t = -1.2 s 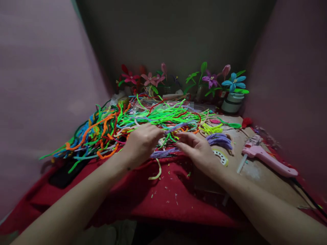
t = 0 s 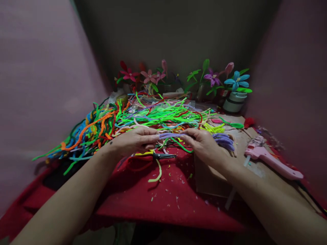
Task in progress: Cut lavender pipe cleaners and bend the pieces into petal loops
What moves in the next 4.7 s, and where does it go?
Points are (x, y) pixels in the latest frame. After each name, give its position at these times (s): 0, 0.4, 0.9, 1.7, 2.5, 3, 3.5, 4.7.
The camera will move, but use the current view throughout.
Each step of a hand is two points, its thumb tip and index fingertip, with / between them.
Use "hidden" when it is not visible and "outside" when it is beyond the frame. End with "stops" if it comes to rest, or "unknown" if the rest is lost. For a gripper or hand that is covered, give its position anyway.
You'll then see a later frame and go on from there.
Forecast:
bunch of long lavender pipe cleaners: (170, 136) (170, 135) (165, 123) hidden (177, 147) (172, 152) (174, 152) (169, 157)
long lavender pipe cleaner: hidden hidden hidden hidden hidden hidden (159, 99) (158, 149)
left hand: (161, 137)/(161, 144) (162, 138)/(157, 145) (162, 128)/(158, 134) (201, 135)/(203, 135) (164, 157)/(171, 153) (146, 118)/(147, 117) (144, 98)/(143, 101) (133, 152)/(134, 155)
right hand: (180, 136)/(178, 140) (184, 132)/(183, 136) (172, 158)/(172, 165) (170, 172)/(169, 173) (179, 139)/(169, 145) (180, 138)/(175, 146) (179, 139)/(173, 147) (178, 143)/(178, 146)

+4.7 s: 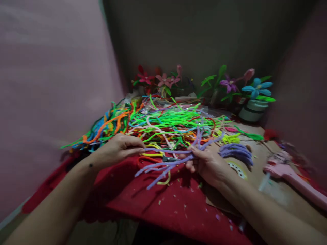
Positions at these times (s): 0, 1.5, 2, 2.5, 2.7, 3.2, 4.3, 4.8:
bunch of long lavender pipe cleaners: (181, 161) (182, 165) (183, 163) (197, 171) (192, 169) (196, 177) (186, 170) (187, 170)
long lavender pipe cleaner: (171, 152) (164, 151) (184, 101) (172, 108) (172, 108) (178, 105) stops
tangle of green and multicolored pipe cleaners: (171, 122) (171, 122) (171, 122) (171, 122) (171, 122) (171, 122) (174, 123) (177, 115)
left hand: (147, 151)/(148, 154) (124, 150)/(127, 155) (146, 114)/(149, 113) (154, 115)/(156, 116) (155, 117)/(157, 115) (183, 117)/(178, 123) (166, 136)/(169, 136) (161, 119)/(170, 115)
right hand: (192, 149)/(191, 151) (196, 150)/(192, 152) (195, 149)/(186, 143) (199, 181)/(197, 186) (200, 172)/(199, 172) (202, 181)/(198, 188) (187, 168)/(181, 165) (188, 168)/(182, 165)

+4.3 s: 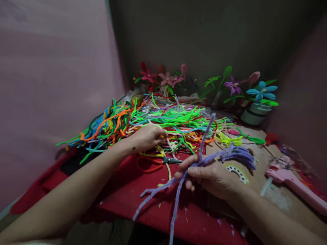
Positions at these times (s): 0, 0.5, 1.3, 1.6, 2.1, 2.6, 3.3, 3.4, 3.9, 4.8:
bunch of long lavender pipe cleaners: (186, 173) (187, 173) (189, 169) (190, 158) (188, 160) (188, 154) (186, 159) (183, 160) (180, 160) (181, 170)
long lavender pipe cleaner: hidden hidden hidden hidden hidden hidden (186, 138) (182, 128) (156, 99) (193, 146)
tangle of green and multicolored pipe cleaners: (174, 122) (177, 115) (173, 121) (173, 118) stops
left hand: (165, 136)/(169, 136) (160, 118)/(169, 115) (179, 142)/(185, 140) (197, 168)/(201, 157) (191, 162)/(181, 169) (188, 155)/(180, 164) (173, 139)/(169, 145) (168, 130)/(167, 133) (154, 110)/(155, 112) (187, 153)/(189, 154)
right hand: (188, 170)/(182, 167) (189, 170)/(183, 167) (187, 166)/(183, 162) (190, 154)/(188, 152) (189, 155)/(190, 152) (194, 149)/(191, 146) (191, 154)/(191, 149) (191, 154)/(190, 149) (190, 153)/(190, 154) (197, 147)/(193, 148)

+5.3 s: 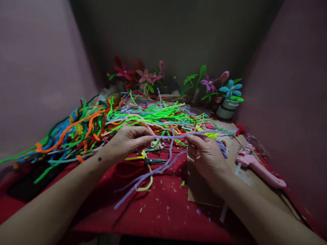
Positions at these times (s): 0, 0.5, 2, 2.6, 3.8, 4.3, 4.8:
long lavender pipe cleaner: (174, 137) (182, 136) (204, 176) (203, 180) (204, 182) stops
scissors with red and yellow handles: (146, 161) (146, 161) (138, 150) (152, 145) (155, 146) stops
left hand: (155, 140)/(155, 143) (154, 137)/(157, 139) (129, 150)/(142, 143) (140, 148)/(154, 137) (143, 149)/(151, 136) (143, 150)/(150, 140) (141, 150)/(148, 144)
right hand: (188, 136)/(189, 138) (193, 141)/(188, 141) (177, 142)/(176, 142) (179, 141)/(176, 142) (177, 144)/(177, 143) stops

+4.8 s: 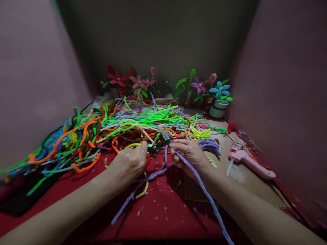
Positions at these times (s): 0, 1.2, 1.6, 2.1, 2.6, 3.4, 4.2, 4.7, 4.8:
long lavender pipe cleaner: (199, 180) (191, 184) (189, 185) (193, 181) (194, 179) (194, 179) (191, 183) (195, 191) (195, 191)
scissors with red and yellow handles: (150, 148) (142, 133) (139, 132) (150, 148) (151, 148) (150, 149) (142, 140) (145, 137) (140, 133)
left hand: (136, 154)/(144, 147) (154, 146)/(155, 137) (150, 145)/(151, 136) (143, 152)/(149, 140) (140, 151)/(148, 140) (140, 152)/(146, 142) (152, 152)/(152, 142) (159, 150)/(155, 139) (157, 149)/(153, 138)
right hand: (169, 145)/(171, 145) (159, 157)/(159, 162) (159, 155)/(162, 157) (169, 145)/(170, 147) (171, 143)/(171, 143) (169, 145)/(170, 146) (166, 147)/(165, 148) (158, 159)/(163, 162) (157, 160)/(164, 163)

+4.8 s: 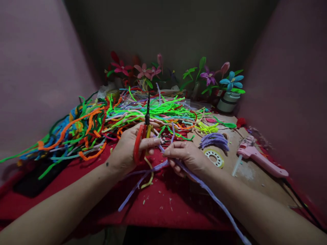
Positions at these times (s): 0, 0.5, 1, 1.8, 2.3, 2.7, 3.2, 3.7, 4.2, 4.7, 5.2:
long lavender pipe cleaner: (203, 185) (203, 184) (195, 177) (199, 174) (200, 174) (201, 174) (196, 183) (164, 153) (167, 140) (174, 137) (175, 138)
scissors with red and yellow handles: (147, 123) (140, 119) (138, 122) (154, 140) (155, 141) (154, 139) (136, 121) (117, 112) (111, 111) (152, 142) (152, 141)
left hand: (164, 141)/(160, 129) (157, 136)/(155, 122) (151, 133)/(149, 122) (144, 143)/(152, 131) (145, 143)/(153, 133) (146, 145)/(153, 136) (154, 135)/(151, 124) (136, 124)/(133, 116) (131, 122)/(125, 110) (144, 143)/(153, 136) (142, 143)/(151, 135)
right hand: (164, 152)/(170, 156) (164, 152)/(166, 153) (169, 144)/(172, 145) (180, 136)/(179, 135) (178, 137)/(180, 137) (179, 136)/(179, 136) (164, 152)/(161, 157) (164, 155)/(165, 157) (171, 144)/(171, 148) (176, 140)/(178, 143) (177, 144)/(177, 139)

